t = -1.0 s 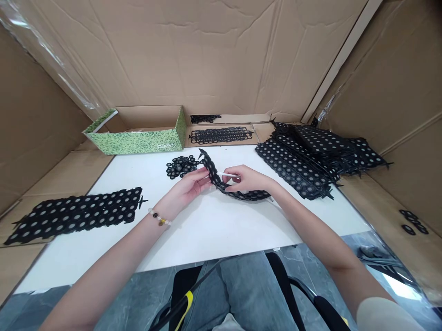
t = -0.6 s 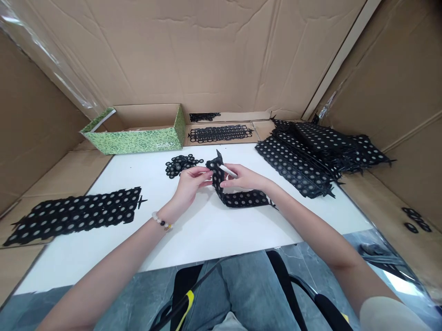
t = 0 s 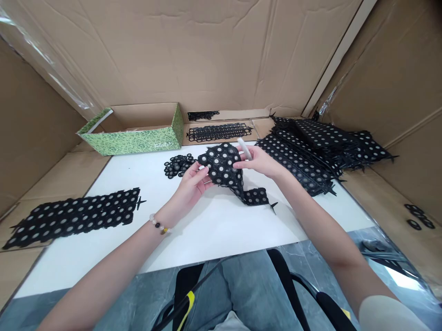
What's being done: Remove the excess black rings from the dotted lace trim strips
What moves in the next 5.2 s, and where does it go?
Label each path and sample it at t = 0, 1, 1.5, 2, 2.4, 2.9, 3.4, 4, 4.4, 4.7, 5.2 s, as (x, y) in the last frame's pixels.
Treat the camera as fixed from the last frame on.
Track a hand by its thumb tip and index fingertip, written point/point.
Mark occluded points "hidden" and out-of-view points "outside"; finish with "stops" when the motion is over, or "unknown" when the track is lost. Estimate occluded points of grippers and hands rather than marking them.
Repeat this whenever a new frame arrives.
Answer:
black dotted lace strip: (232, 175) (224, 183) (244, 165) (229, 173) (227, 172) (229, 174) (230, 172) (232, 171) (226, 174) (225, 182) (223, 179)
white pen-shaped craft knife: (244, 149) (237, 173) (260, 144) (248, 162) (246, 164) (251, 166) (246, 170) (246, 171) (262, 166) (246, 169) (246, 175)
left hand: (212, 169)/(209, 164) (204, 165)/(204, 166) (217, 177)/(213, 179) (217, 181)/(214, 176) (211, 177)/(213, 174) (217, 183)/(212, 177) (218, 190)/(216, 174) (219, 187)/(213, 172) (219, 182)/(210, 170) (219, 185)/(215, 179) (218, 181)/(211, 184)
right hand: (233, 168)/(231, 158) (239, 195)/(243, 186) (255, 148)/(257, 150) (236, 153)/(227, 167) (225, 167)/(225, 169) (231, 166)/(230, 167) (229, 169)/(228, 170) (228, 169)/(227, 171) (245, 154)/(236, 158) (243, 159)/(225, 157) (228, 178)/(223, 178)

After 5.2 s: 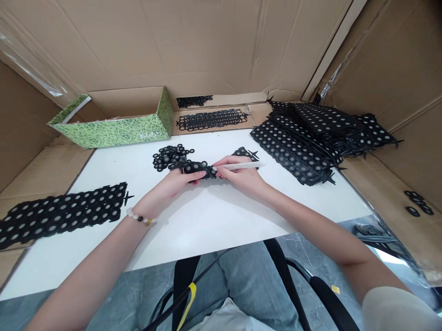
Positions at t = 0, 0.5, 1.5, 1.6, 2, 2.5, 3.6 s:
left hand: (208, 174)/(202, 177) (210, 173)/(200, 179) (211, 184)/(204, 186) (205, 176)/(198, 178) (217, 184)/(201, 193) (212, 177)/(209, 168) (209, 176)/(202, 168)

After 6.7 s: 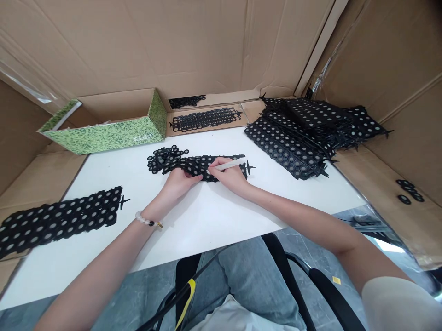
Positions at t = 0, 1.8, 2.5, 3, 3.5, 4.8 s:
left hand: (203, 176)/(199, 174) (207, 175)/(203, 171) (208, 173)/(203, 178) (211, 172)/(206, 165) (210, 172)/(206, 166) (213, 172)/(212, 172)
right hand: (210, 170)/(212, 173) (206, 170)/(207, 174) (215, 167)/(217, 170) (216, 167)/(217, 169) (215, 167)/(217, 171) (222, 169)/(222, 170)

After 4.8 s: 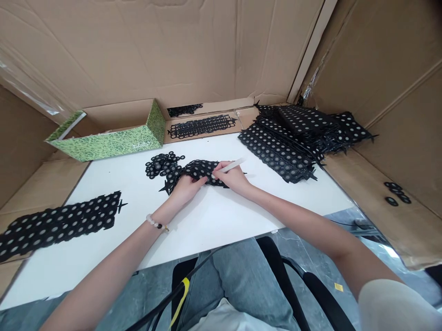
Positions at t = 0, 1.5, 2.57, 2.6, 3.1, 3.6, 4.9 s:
black dotted lace strip: (203, 171) (198, 170) (198, 169) (198, 169) (195, 169) (194, 169) (190, 161)
white pen-shaped craft knife: (229, 167) (228, 168) (229, 168) (229, 168) (223, 173) (229, 168) (237, 159)
left hand: (207, 178)/(207, 177) (200, 177)/(195, 190) (207, 178)/(207, 177) (208, 178)/(207, 177) (206, 179)/(204, 180) (205, 179)/(199, 183) (206, 167)/(202, 165)
right hand: (215, 174)/(216, 176) (213, 173)/(215, 176) (212, 173)/(213, 175) (212, 173)/(213, 175) (209, 175)/(210, 179) (212, 172)/(213, 175) (216, 160)/(219, 162)

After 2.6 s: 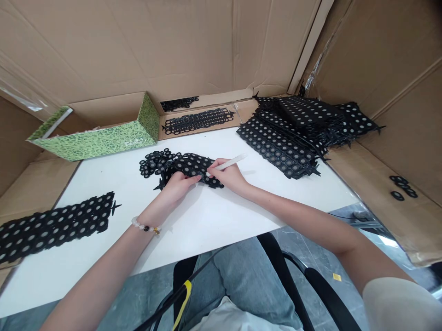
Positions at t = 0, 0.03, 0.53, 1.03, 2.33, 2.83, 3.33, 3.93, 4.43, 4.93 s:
black dotted lace strip: (194, 166) (194, 166) (192, 167) (191, 167) (186, 158) (185, 163) (183, 166) (180, 161) (182, 166) (182, 165)
white pen-shaped craft knife: (227, 165) (227, 165) (220, 170) (227, 165) (235, 155) (237, 156) (231, 164) (238, 155) stops
left hand: (205, 176)/(204, 175) (205, 176)/(204, 175) (203, 178)/(202, 178) (203, 178)/(196, 182) (203, 164)/(198, 162) (203, 167)/(200, 176) (205, 168)/(198, 175) (196, 159)/(196, 163) (207, 168)/(204, 173) (206, 169)/(200, 175)
right hand: (209, 170)/(211, 173) (209, 170)/(210, 173) (206, 173)/(207, 177) (209, 170)/(211, 173) (213, 157)/(216, 159) (212, 159)/(215, 162) (211, 164)/(212, 166) (214, 154)/(219, 157) (210, 158)/(215, 162) (209, 160)/(215, 163)

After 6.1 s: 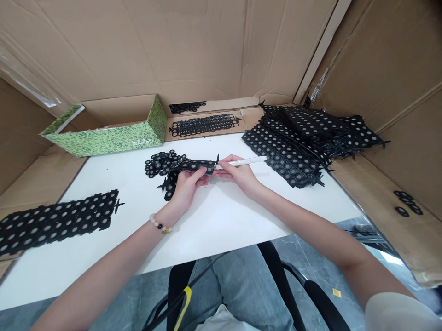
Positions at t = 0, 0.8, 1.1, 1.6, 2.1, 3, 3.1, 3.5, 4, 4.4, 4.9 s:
black dotted lace strip: (186, 166) (185, 169) (180, 168) (186, 171) (184, 174) (189, 172) (189, 172) (189, 173) (193, 182) stops
white pen-shaped craft knife: (242, 163) (235, 168) (238, 154) (244, 160) stops
left hand: (209, 170)/(207, 172) (212, 170)/(204, 183) (201, 163)/(199, 168) (214, 172)/(212, 190) (214, 178)/(206, 187) (207, 178)/(201, 188) (206, 177)/(202, 188) (209, 182)/(201, 189) (158, 147)/(162, 167) (165, 149)/(164, 168) (163, 156)/(162, 164)
right hand: (217, 162)/(222, 165) (215, 167)/(218, 172) (240, 161)/(233, 155) (213, 168)/(217, 171) (211, 174)/(216, 178) (211, 180)/(216, 181) (210, 184)/(215, 182) (217, 185)/(220, 186) (219, 182)/(223, 182) (216, 171)/(226, 177) (218, 176)/(223, 172)

